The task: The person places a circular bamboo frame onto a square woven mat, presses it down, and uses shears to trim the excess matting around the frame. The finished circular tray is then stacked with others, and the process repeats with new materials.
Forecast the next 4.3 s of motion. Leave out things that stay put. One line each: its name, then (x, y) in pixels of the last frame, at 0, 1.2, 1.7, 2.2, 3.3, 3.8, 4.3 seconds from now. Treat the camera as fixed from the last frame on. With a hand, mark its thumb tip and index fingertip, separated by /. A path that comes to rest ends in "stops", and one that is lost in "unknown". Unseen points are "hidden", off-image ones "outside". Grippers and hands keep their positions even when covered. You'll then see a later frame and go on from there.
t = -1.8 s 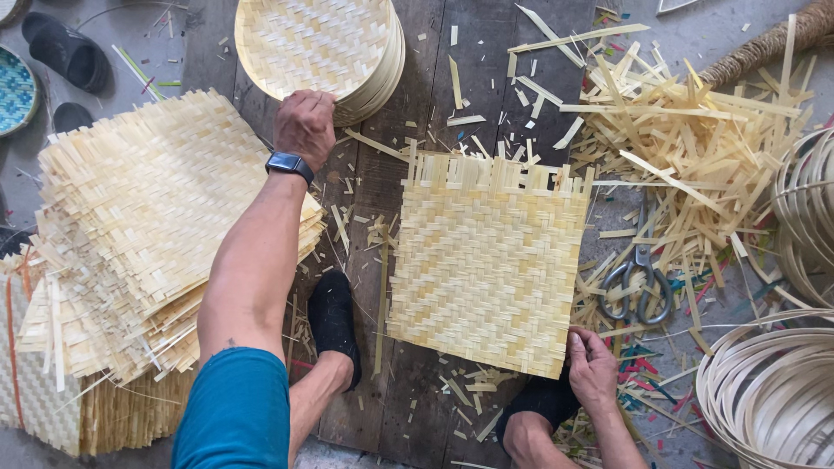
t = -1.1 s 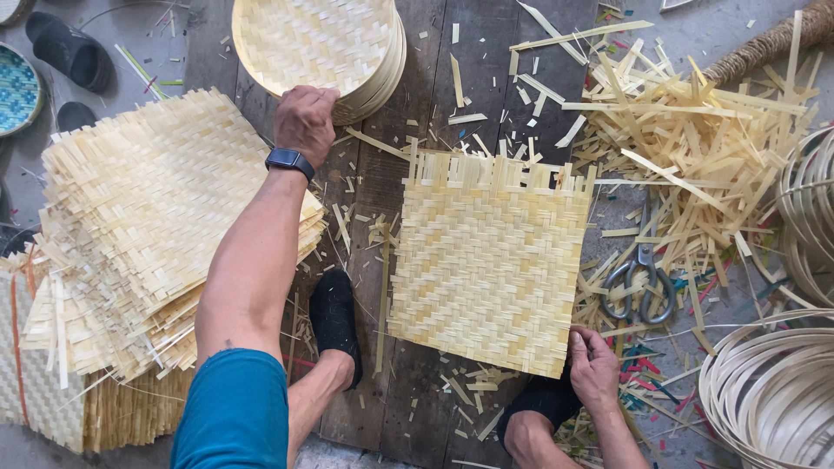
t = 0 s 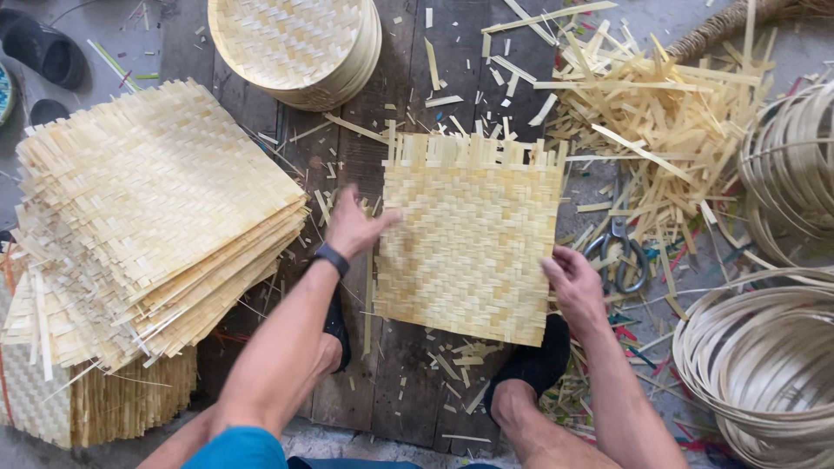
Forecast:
square woven bamboo mat: (469, 242) (481, 241) (494, 237) (499, 245) stops
bundle of nested bamboo hoops: (762, 358) (762, 358) (762, 358) (797, 336) outside outside outside
left hand: (395, 217)/(349, 187) (454, 311)/(450, 309) (450, 304)/(450, 301) (489, 327)/(484, 321) (505, 338)/(500, 327) (516, 346)/(511, 336) (514, 345)/(509, 335)
right hand: (546, 262)/(550, 251) (539, 260)/(546, 252) (545, 256)/(561, 245) (734, 396)/(736, 397) outside outside outside

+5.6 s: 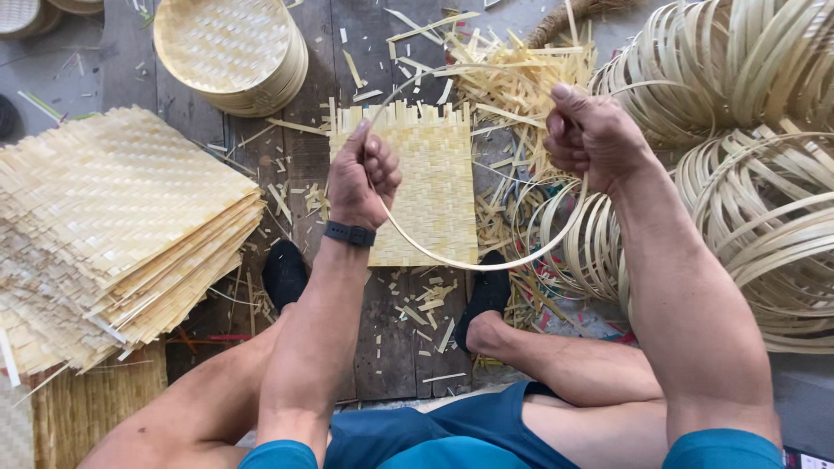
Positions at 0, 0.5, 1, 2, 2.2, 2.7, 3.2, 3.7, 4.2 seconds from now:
square woven bamboo mat: (409, 189) (409, 189) (409, 189) (409, 189) (409, 189) (409, 189) (409, 189) (409, 189) (389, 187)
circular bamboo frame: (474, 167) (445, 204) (438, 181) (419, 177) (414, 181) (417, 174) (392, 195) (391, 203) (393, 206)
left hand: (361, 120)/(367, 151) (363, 135)/(356, 162) (335, 141)/(358, 162) (317, 164)/(337, 183) (312, 161)/(321, 188) (321, 179)/(334, 206) (324, 197)/(320, 189) (331, 205)/(325, 201) (334, 210)/(327, 207)
right hand: (558, 85)/(562, 130) (524, 130)/(535, 173) (532, 127)/(511, 153) (515, 143)/(492, 156) (513, 150)/(492, 163) (511, 159)/(488, 167) (452, 187)/(452, 172) (449, 197)/(455, 189) (447, 198)/(452, 190)

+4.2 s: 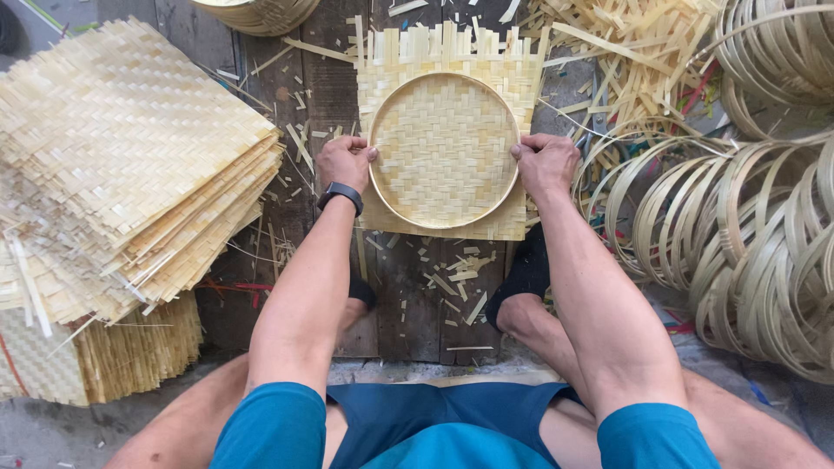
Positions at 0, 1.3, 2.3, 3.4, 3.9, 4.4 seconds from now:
square woven bamboo mat: (446, 141) (439, 134) (442, 124) (437, 126) (439, 135) (438, 138)
left hand: (372, 149)/(364, 144) (372, 153)/(364, 150) (430, 73)/(428, 70) (435, 73)/(434, 81) (439, 79)/(425, 96) (437, 81)/(424, 91)
right hand: (515, 147)/(523, 135) (514, 150)/(521, 138) (433, 237)/(424, 170) (448, 100)/(451, 81) (477, 77)/(480, 99) (479, 76)/(483, 95)

